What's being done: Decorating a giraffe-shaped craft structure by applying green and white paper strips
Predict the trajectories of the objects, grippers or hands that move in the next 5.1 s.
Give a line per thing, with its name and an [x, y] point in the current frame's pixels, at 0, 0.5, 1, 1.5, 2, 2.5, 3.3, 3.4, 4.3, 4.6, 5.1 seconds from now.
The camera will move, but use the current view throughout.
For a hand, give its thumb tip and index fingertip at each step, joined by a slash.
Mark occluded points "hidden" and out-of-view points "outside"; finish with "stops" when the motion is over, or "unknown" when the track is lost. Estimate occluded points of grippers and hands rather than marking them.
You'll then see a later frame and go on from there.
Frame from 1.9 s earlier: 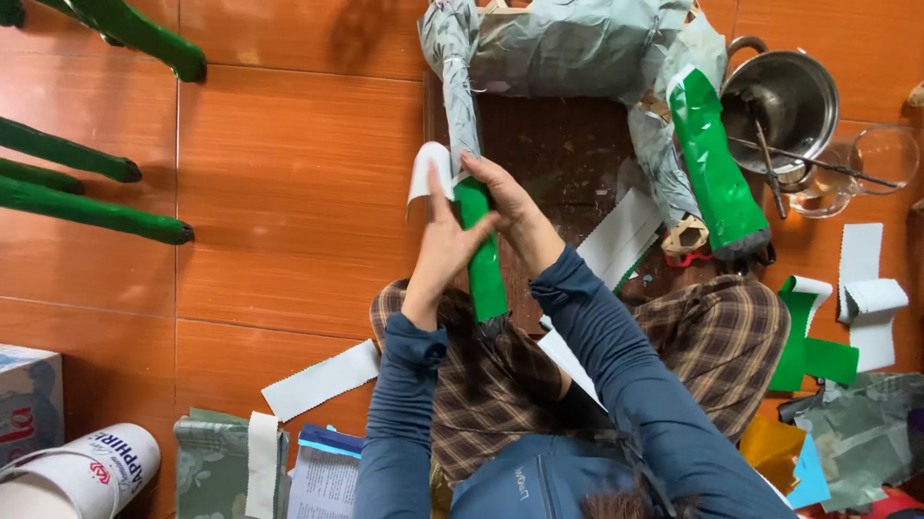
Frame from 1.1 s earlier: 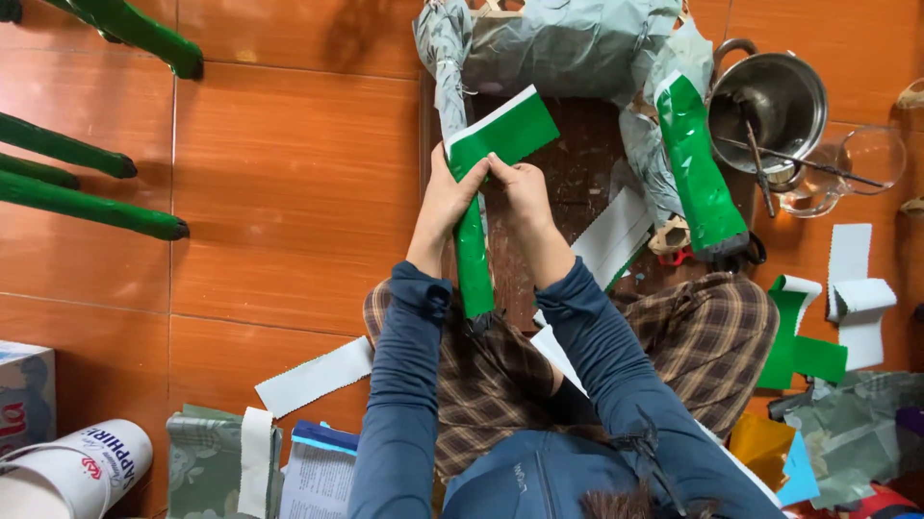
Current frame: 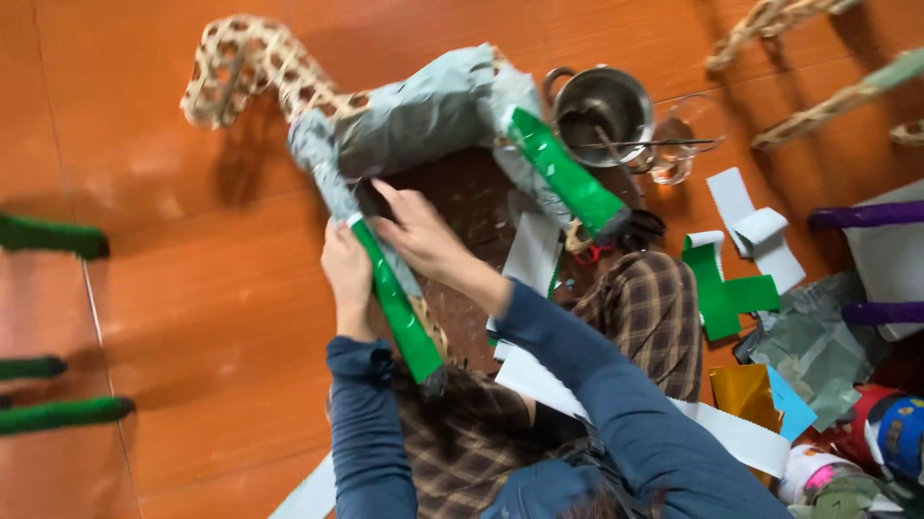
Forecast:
paper-covered bamboo giraffe frame: [419, 118] [425, 115] [434, 106] [414, 111] [394, 145] [387, 146] [413, 129] [412, 132] [369, 161] stops
green and white paper strip: [351, 228] [356, 221] [350, 210] [348, 219] [352, 226] [348, 223] [360, 215] [361, 218] [378, 237] [374, 229] [360, 234]
wooden glue stick: [618, 159] [608, 144] [599, 147] [483, 167] [398, 252] [377, 225] hidden hidden hidden hidden hidden
left hand: [342, 222]/[339, 214] [341, 215]/[343, 227] [348, 210]/[337, 195] [336, 222]/[329, 203] [324, 237]/[338, 205] [308, 244]/[333, 203] [313, 232]/[344, 191] [319, 233]/[349, 194] [362, 227]/[371, 197] [322, 241]/[328, 213] [359, 235]/[351, 210]
right hand: [376, 225]/[373, 184] [612, 190]/[619, 152] [629, 170]/[620, 161] [567, 209]/[547, 202] [453, 269]/[431, 255] [433, 256]/[401, 236] [550, 152]/[560, 149] [471, 191]/[473, 187] [386, 211]/[391, 201] [388, 204]/[386, 212] [358, 219]/[364, 210]

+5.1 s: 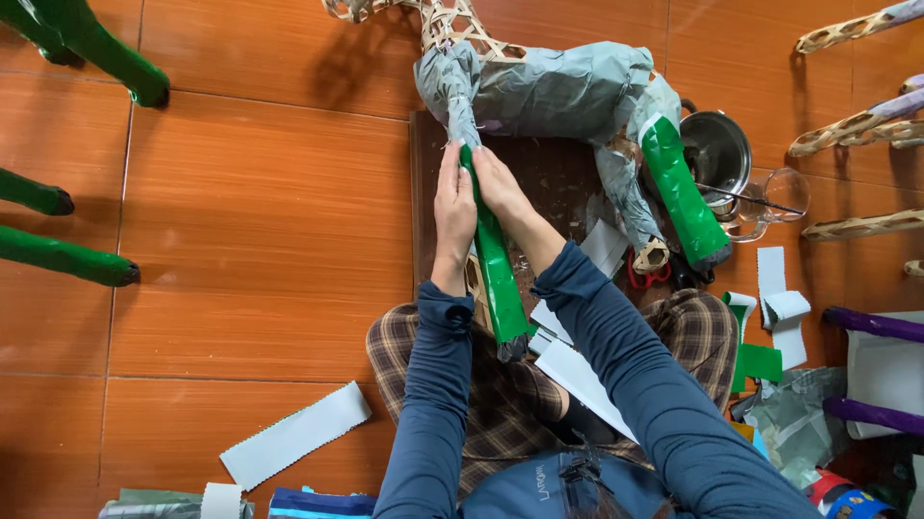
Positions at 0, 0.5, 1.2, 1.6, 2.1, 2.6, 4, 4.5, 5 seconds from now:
paper-covered bamboo giraffe frame: [546, 94] [548, 82] [584, 28] outside [410, 73] stops
green and white paper strip: [469, 166] [475, 164] [596, 53] hidden hidden hidden hidden hidden hidden
left hand: [463, 168]/[458, 140] [425, 159]/[423, 145] [474, 254]/[495, 225] [552, 262]/[497, 188] [744, 402]/[791, 325] outside outside outside [634, 447]/[641, 435]
right hand: [465, 152]/[462, 147] [505, 171]/[469, 163] [650, 212]/[596, 176] [615, 293]/[601, 272] [616, 312]/[603, 296] [624, 310]/[609, 291] unknown

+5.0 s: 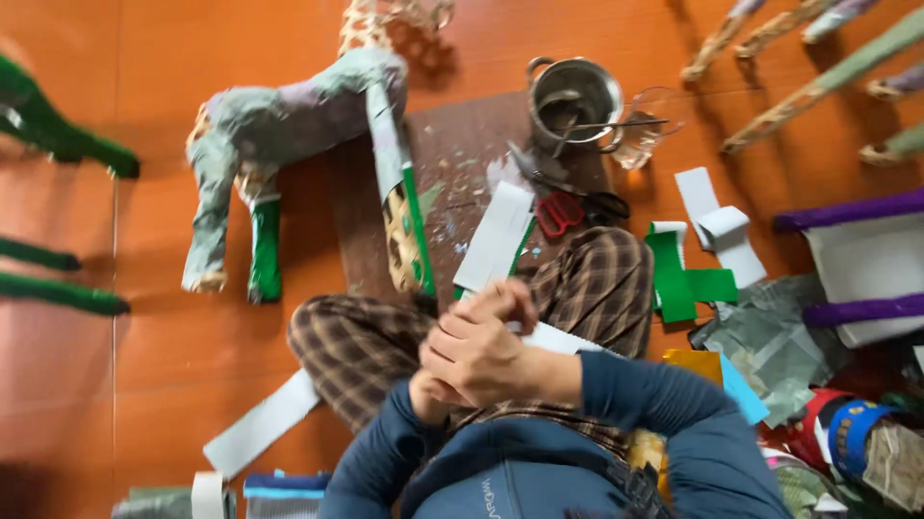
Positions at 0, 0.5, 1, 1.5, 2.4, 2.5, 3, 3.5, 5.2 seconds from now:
black paper sheet: hidden hidden [726, 391] [729, 389] [550, 327] [540, 335] [523, 346] [553, 342] [508, 280]
left hand: [558, 426]/[572, 415] [541, 393]/[540, 386] [468, 345]/[471, 335] [477, 350]/[481, 343] [503, 353]/[504, 335] [503, 345]/[497, 334] [495, 330]/[483, 325] [317, 486]/[313, 437] outside
right hand: [504, 314]/[523, 306] [477, 364]/[494, 365] [726, 387]/[733, 393] [707, 388]/[727, 393] [520, 393]/[522, 390] [512, 396]/[510, 385] [551, 356]/[563, 306] [911, 345]/outside [536, 274]/[545, 261]

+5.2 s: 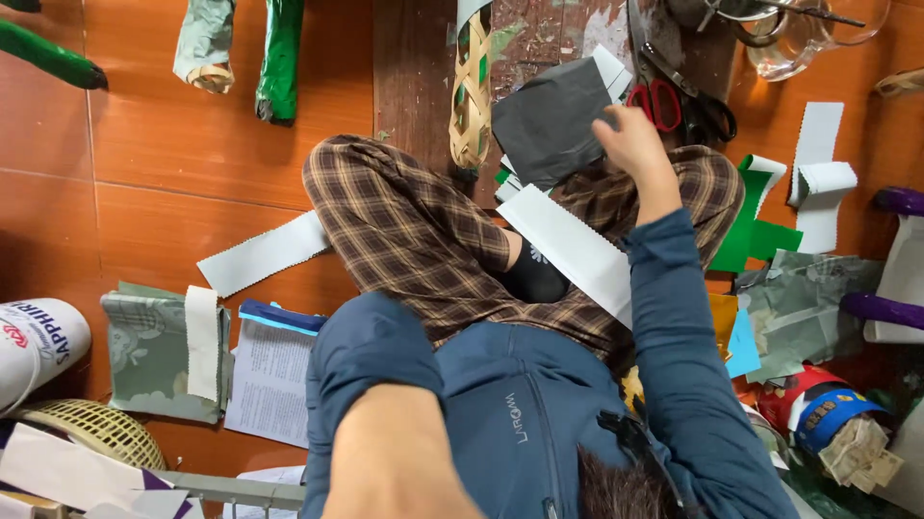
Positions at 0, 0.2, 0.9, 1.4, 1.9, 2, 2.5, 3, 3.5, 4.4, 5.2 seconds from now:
paper-covered bamboo giraffe frame: [469, 58] [469, 58] [469, 58] [469, 58] [469, 58] [469, 58] [469, 58] [510, 67] [506, 73] [515, 86] [512, 102]
black paper sheet: [553, 123] [545, 122] [546, 120] [559, 180] [502, 195] [497, 195] [485, 172] [498, 169] [520, 184] [539, 186] [515, 198]
left hand: outside/[363, 514] outside unknown
right hand: [590, 125]/[604, 112] [593, 118]/[615, 103] [580, 130]/[592, 118] [545, 206]/[551, 193] [579, 197]/[586, 154] [579, 211]/[594, 148] [510, 162]/[519, 164] [518, 145]/[525, 115] [519, 140]/[519, 112] [540, 170]/[551, 166] [564, 188]/[557, 165]

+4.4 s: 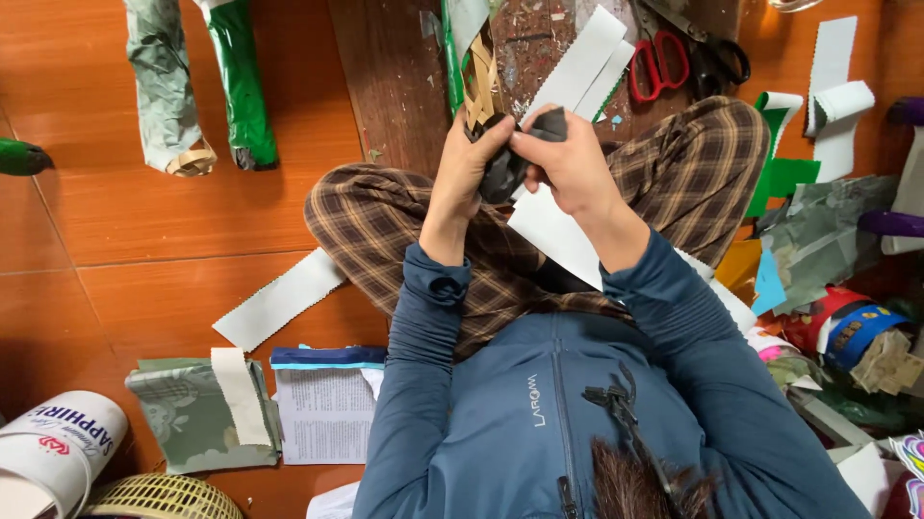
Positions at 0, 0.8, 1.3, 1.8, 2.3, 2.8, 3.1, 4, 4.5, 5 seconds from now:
paper-covered bamboo giraffe frame: [469, 36] [470, 61] [467, 28] outside outside outside [458, 13] [458, 13] [458, 13] outside
black paper sheet: [513, 151] [491, 170] [491, 168] [486, 183] [488, 186] [485, 159] [494, 187] stops
long green and white paper strip: hidden [573, 228] [590, 224] outside outside [639, 88] [586, 124] [564, 132] [570, 129] [612, 116]
left hand: [514, 122]/[490, 93] [505, 121]/[493, 87] [502, 120]/[494, 81] [491, 132]/[497, 101] [493, 132]/[461, 99] [477, 74]/[449, 51] [381, 155]/[430, 133] [435, 140]/[436, 146] [464, 150]/[456, 125] [511, 149]/[484, 117]
right hand: [510, 138]/[522, 131] [539, 156]/[529, 131] [602, 218]/[594, 198] outside outside [519, 140]/[498, 109] [485, 159]/[458, 130] [515, 142]/[517, 132] [502, 147]/[507, 133] [525, 164]/[520, 119]

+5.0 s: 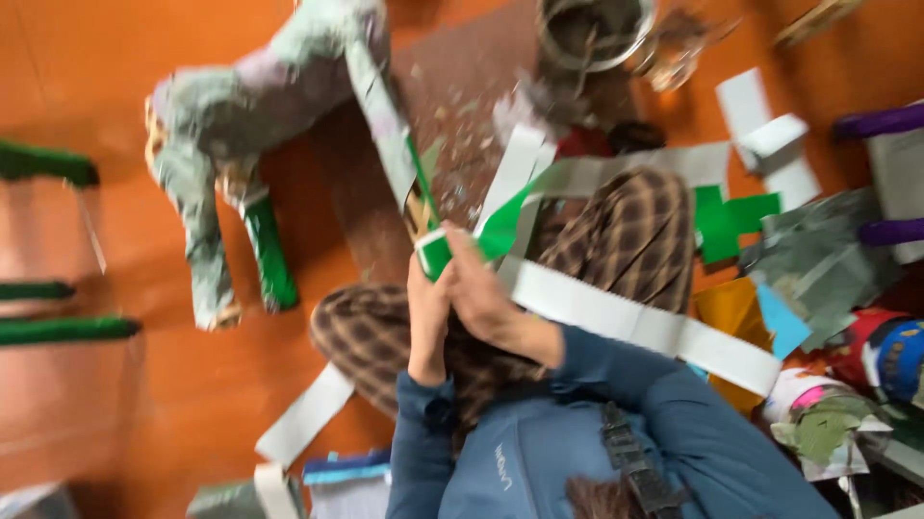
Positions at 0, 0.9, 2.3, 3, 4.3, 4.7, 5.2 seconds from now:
paper-covered bamboo giraffe frame: [260, 98] [276, 89] [365, 141] [376, 147] [274, 155] [271, 117] [256, 85]
long green and white paper strip: [505, 223] [486, 225] [492, 189] [487, 223] [453, 206] [461, 203] [347, 183]
left hand: [457, 261]/[434, 243] [406, 265]/[358, 255] [453, 242]/[411, 232] [448, 261]/[403, 236] [430, 234]/[411, 228] [444, 241]/[415, 213] [348, 165]/[287, 149]
right hand: [450, 272]/[445, 240] [429, 231]/[446, 202] [453, 231]/[458, 248] [418, 235]/[418, 223] [512, 189]/[519, 181] [392, 216]/[419, 221] [382, 184]/[400, 152]

